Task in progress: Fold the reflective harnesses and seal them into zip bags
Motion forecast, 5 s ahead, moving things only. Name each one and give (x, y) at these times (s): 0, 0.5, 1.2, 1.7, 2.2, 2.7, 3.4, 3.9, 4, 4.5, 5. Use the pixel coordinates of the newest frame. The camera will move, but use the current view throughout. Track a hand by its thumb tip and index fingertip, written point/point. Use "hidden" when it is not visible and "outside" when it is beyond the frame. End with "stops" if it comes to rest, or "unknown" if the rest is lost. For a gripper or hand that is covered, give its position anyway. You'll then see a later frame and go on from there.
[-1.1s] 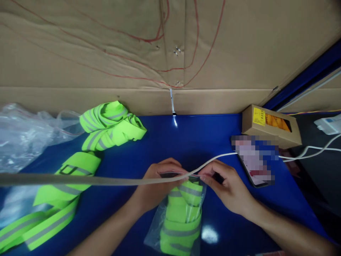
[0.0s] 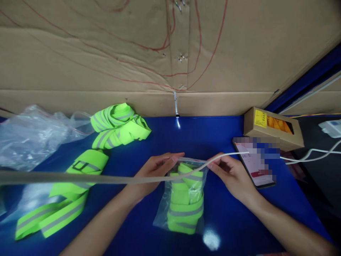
clear zip bag with folded green harness: (184, 197) (180, 166) (108, 214) (74, 213) outside stops
neon green reflective harness with black buckles: (69, 191) (69, 191) (69, 191) (69, 191) (126, 189) (181, 187) (180, 177) (177, 174) (182, 180) (182, 177) (185, 188)
left hand: (179, 159)/(185, 157) (160, 141)/(171, 140) (116, 216)/(87, 188) unknown
right hand: (208, 163)/(209, 167) (199, 176)/(194, 166) (191, 214)/(181, 208) (192, 211)/(183, 211) (191, 209)/(183, 208) (191, 205)/(193, 165) (204, 171)/(205, 175) (218, 161)/(214, 152) (205, 177)/(202, 159) (214, 167)/(210, 157) (198, 188)/(192, 171)

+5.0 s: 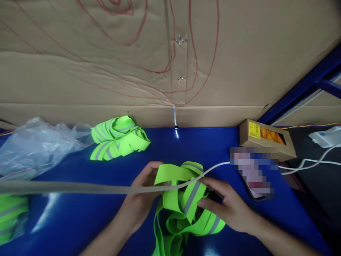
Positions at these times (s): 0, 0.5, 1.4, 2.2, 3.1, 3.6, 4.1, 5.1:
neon green reflective harness with black buckles: (184, 201) (190, 203) (189, 209) (186, 220) (138, 169) (146, 181) (154, 199) (159, 183)
left hand: (169, 182)/(162, 169) (179, 203)/(180, 178) (175, 199)/(187, 176) (181, 197)/(187, 185) unknown
right hand: (197, 201)/(191, 184) (210, 186)/(206, 181) (219, 201)/(220, 216) (193, 203)/(185, 183) (237, 150)/(242, 148) (273, 140)/(282, 146) (234, 153)/(241, 160) (205, 189)/(193, 173)

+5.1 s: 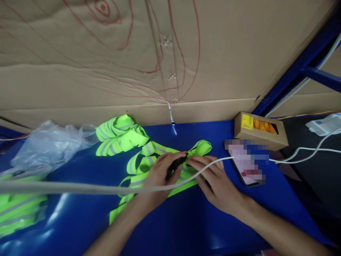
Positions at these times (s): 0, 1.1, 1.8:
neon green reflective harness with black buckles: (155, 171) (205, 176) (193, 177)
left hand: (180, 167)/(185, 156) (204, 118)/(211, 118) (157, 93)/(161, 90)
right hand: (197, 176)/(186, 161) (220, 173)/(195, 162) (202, 225)/(184, 192)

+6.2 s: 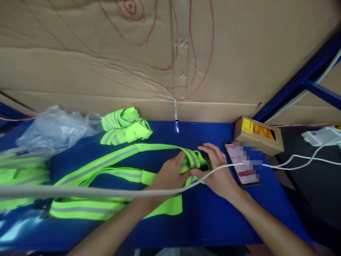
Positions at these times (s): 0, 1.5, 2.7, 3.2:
neon green reflective harness with black buckles: (136, 179) (145, 170) (155, 172) (168, 165)
right hand: (195, 165)/(198, 151) (192, 183)/(190, 177) (201, 157)/(203, 158) (210, 152)/(209, 142)

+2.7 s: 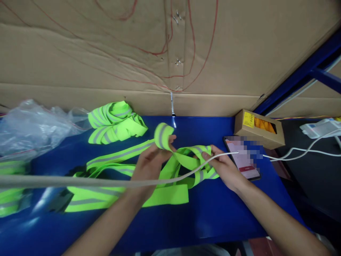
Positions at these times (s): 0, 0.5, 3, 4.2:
neon green reflective harness with black buckles: (152, 174) (166, 166) (189, 142) (146, 151)
left hand: (173, 152)/(174, 152) (151, 140)/(149, 118) (205, 62)/(223, 49) (63, 82)/(107, 78)
right hand: (201, 155)/(203, 156) (211, 150)/(209, 138) (187, 154)/(185, 137) (197, 157)/(192, 136)

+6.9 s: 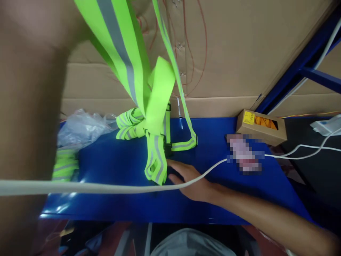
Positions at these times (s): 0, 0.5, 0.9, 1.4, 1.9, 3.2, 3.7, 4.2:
neon green reflective harness with black buckles: (152, 107) (163, 101) (149, 125) (158, 154) (156, 152) (156, 145) (156, 147) (157, 154)
right hand: (170, 179)/(161, 167) (176, 100)/(159, 113) (195, 131)/(169, 161) (187, 161)/(186, 152) (201, 152)/(196, 145) (203, 169)/(195, 166) (204, 160)/(199, 152) (205, 160)/(193, 153)

